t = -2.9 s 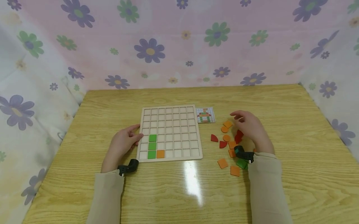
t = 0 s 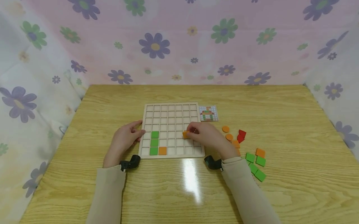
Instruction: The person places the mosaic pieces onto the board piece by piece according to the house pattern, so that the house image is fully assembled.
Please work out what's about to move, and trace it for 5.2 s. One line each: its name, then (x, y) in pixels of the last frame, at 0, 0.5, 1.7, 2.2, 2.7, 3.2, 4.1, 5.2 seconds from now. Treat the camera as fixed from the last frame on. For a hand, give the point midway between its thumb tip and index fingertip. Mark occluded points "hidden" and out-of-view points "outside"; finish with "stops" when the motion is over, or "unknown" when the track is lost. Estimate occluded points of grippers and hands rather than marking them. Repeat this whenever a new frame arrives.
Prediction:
orange square tile: (186, 134) (179, 143) (170, 151) stops
right hand: (190, 134) (184, 141) (174, 150) (175, 149) (181, 148) (207, 141) (247, 149) (250, 154)

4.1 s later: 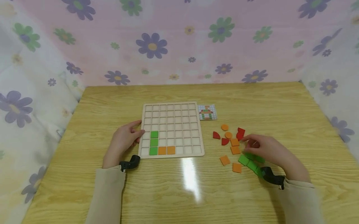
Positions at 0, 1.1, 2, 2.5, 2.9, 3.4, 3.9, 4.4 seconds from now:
green square tile: (250, 156) (248, 150) (228, 141) (213, 137) (201, 135) (192, 136) (185, 143) (180, 149)
right hand: (246, 147) (249, 152) (229, 144) (215, 139) (202, 137) (193, 137) (187, 144) (183, 150)

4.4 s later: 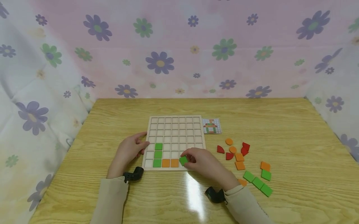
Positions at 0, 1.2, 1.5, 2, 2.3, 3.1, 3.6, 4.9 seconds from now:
right hand: (186, 162) (186, 165) (185, 165) (186, 165) (190, 161) (212, 161) (242, 163) (268, 174)

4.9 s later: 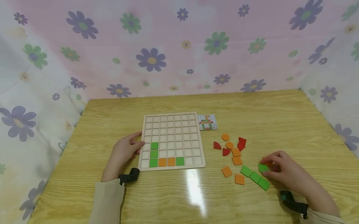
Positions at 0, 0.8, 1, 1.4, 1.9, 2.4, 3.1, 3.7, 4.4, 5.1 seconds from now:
green square tile: (264, 168) (258, 165) (256, 162) (244, 157) (218, 150) (202, 145) (185, 147) (181, 149) (179, 151) (179, 152)
right hand: (265, 169) (259, 167) (258, 165) (246, 160) (218, 151) (202, 147) (185, 148) (181, 151) (182, 149) (181, 152)

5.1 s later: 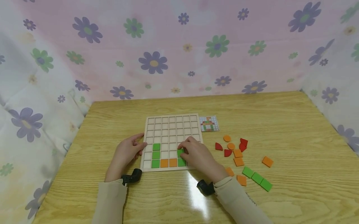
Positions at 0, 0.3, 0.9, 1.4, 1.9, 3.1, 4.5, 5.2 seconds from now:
green square tile: (248, 172) (248, 172) (248, 172) (248, 172) (248, 172) (248, 172) (250, 166) (245, 162)
right hand: (183, 153) (183, 153) (182, 155) (186, 150) (207, 155) (244, 162) (245, 169) (243, 163)

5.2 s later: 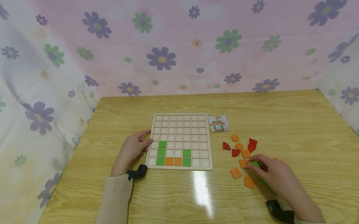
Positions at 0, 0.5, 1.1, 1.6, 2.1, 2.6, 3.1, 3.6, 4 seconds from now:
green square tile: (254, 164) (248, 162) (207, 164) (191, 151) (189, 143) stops
right hand: (251, 165) (246, 163) (207, 165) (194, 150) (191, 143) stops

